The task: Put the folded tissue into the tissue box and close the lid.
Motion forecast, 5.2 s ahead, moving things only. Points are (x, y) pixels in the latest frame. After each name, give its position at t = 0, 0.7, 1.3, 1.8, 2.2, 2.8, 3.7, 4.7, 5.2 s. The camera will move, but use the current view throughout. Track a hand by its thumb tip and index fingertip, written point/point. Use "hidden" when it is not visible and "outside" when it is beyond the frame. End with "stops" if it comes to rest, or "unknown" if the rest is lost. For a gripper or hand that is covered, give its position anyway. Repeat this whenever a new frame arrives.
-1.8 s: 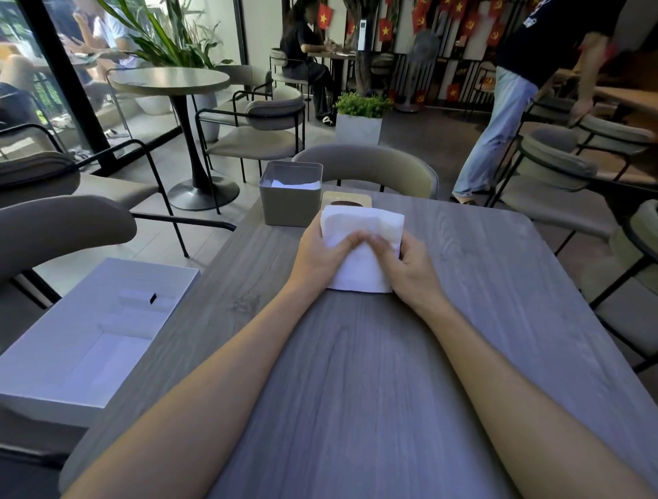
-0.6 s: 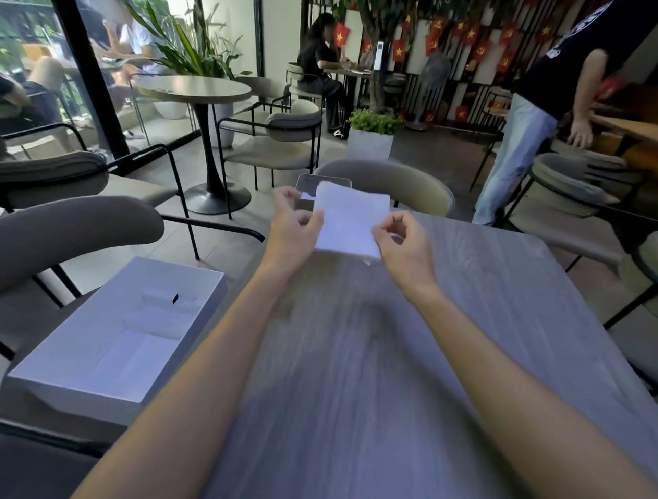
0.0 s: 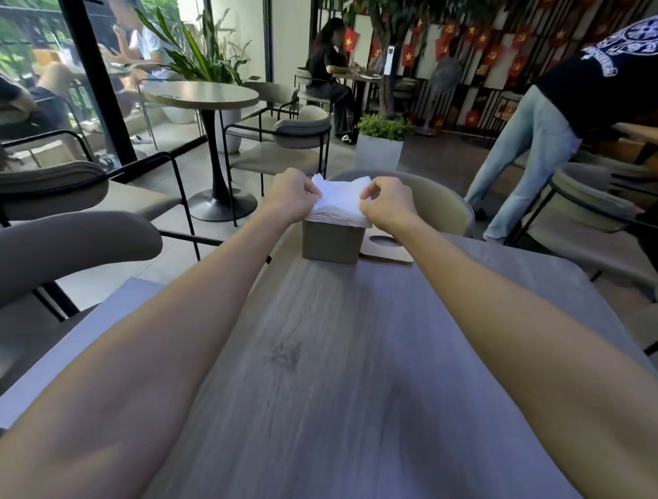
white tissue stack: (338, 201) (335, 207) (336, 215) (342, 237) (341, 237) (342, 238) (345, 240) (351, 242) (351, 242)
gray square tissue box: (332, 237) (332, 237) (334, 234) (346, 260) (345, 259) (346, 258) (345, 257) (350, 252) (350, 252)
left hand: (308, 196)/(320, 198) (309, 206)/(314, 200) (311, 213)/(320, 208) (315, 237)/(321, 233) (313, 230)/(323, 229) (317, 242)/(320, 227) (311, 234)/(309, 227) (343, 228)/(327, 218) (193, 254)/(193, 258)
right hand: (370, 203)/(361, 202) (367, 204)/(350, 206) (363, 215)/(354, 218) (377, 236)/(362, 245) (379, 233)/(362, 246) (361, 249)/(364, 246) (381, 240)/(374, 242) (346, 231)/(355, 225) (215, 275)/(213, 266)

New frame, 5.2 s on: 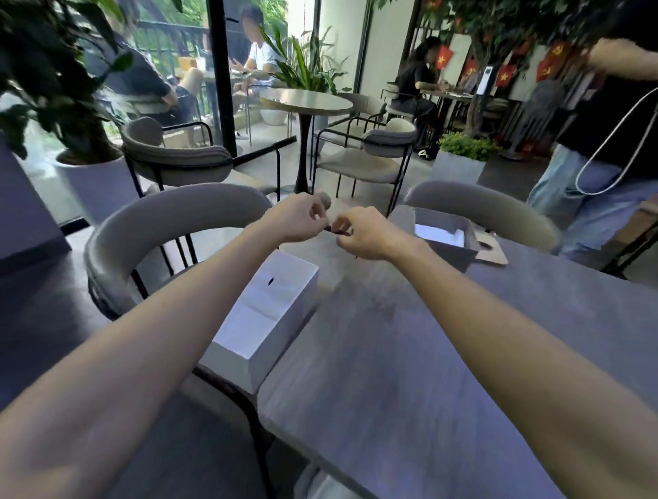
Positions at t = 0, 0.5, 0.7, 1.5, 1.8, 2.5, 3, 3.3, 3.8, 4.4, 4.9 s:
white tissue stack: (247, 329) (247, 329) (247, 329) (249, 334) (251, 331) (256, 253) (373, 216) (438, 277) (436, 277) (445, 273) (447, 251)
left hand: (325, 220)/(322, 223) (226, 285)/(228, 290) (231, 313)/(226, 305) (248, 334)/(233, 319) (246, 333)/(237, 326) (245, 252)/(261, 242) (364, 217)/(366, 217) (440, 263)/(434, 260) (422, 239)/(424, 267) (416, 242)/(408, 270) (417, 230)/(411, 245)
right hand: (338, 238)/(334, 232) (246, 289)/(248, 287) (249, 309)/(253, 302) (260, 335)/(265, 319) (259, 333)/(264, 317) (257, 254)/(264, 245) (380, 221)/(378, 213) (446, 277)/(445, 256) (466, 260)/(443, 262) (472, 266)/(461, 276) (482, 253)/(490, 258)

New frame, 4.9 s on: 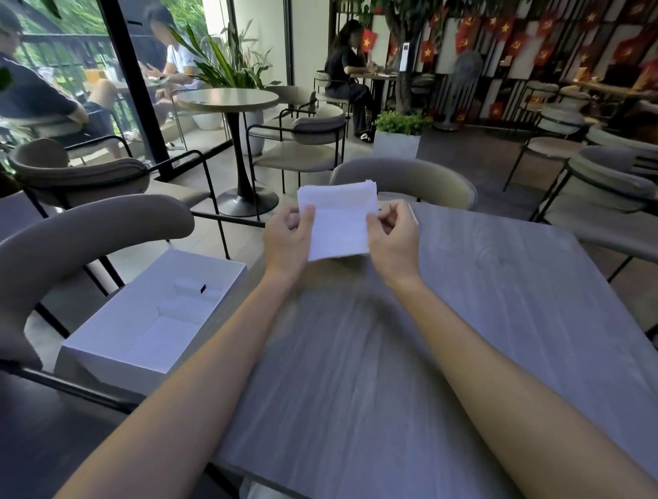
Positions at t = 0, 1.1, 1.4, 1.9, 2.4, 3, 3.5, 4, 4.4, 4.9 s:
white tissue stack: (338, 220) (348, 203) (347, 206) stops
gray square tissue box: (347, 216) (347, 216) (347, 216) (347, 216) (353, 229) stops
wooden lid with oval slot: (413, 214) (413, 214) (413, 214) (413, 214) (413, 214) (413, 214) (413, 214) (387, 204) (392, 212) (372, 161)
left hand: (309, 205)/(308, 221) (319, 201)/(325, 196) (321, 198)/(327, 195) (349, 222)/(346, 217) (329, 221)/(326, 212) (327, 217)/(324, 210) (353, 213)/(337, 182) (353, 213)/(329, 182) stops
right hand: (375, 216)/(381, 220) (375, 200)/(365, 202) (375, 203)/(366, 204) (356, 216)/(358, 209) (373, 219)/(353, 201) (381, 213)/(361, 209) (391, 180)/(381, 180) (394, 229)/(390, 230) (395, 225)/(404, 228) (382, 174)/(376, 166)

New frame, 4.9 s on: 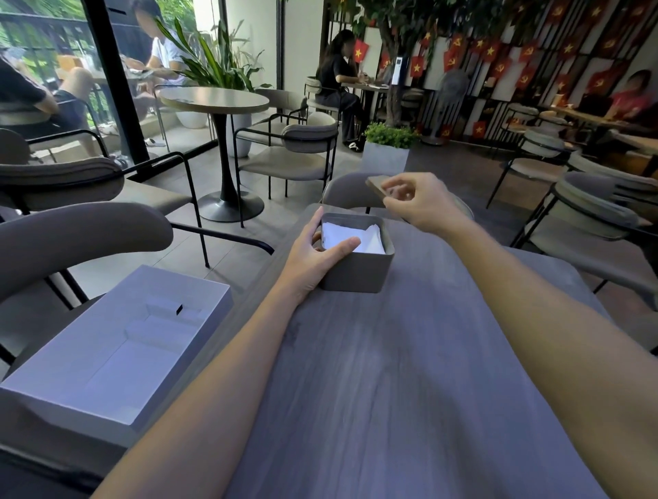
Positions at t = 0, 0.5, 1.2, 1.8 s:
wooden lid with oval slot: (382, 187) (347, 237) (337, 242) (360, 258)
left hand: (360, 243)/(328, 208) (360, 249)/(329, 209) (356, 252)/(334, 211) (339, 234)/(344, 216)
right hand: (389, 200)/(383, 190) (355, 248)/(349, 239) (360, 248)/(338, 227) (347, 242)/(342, 238)

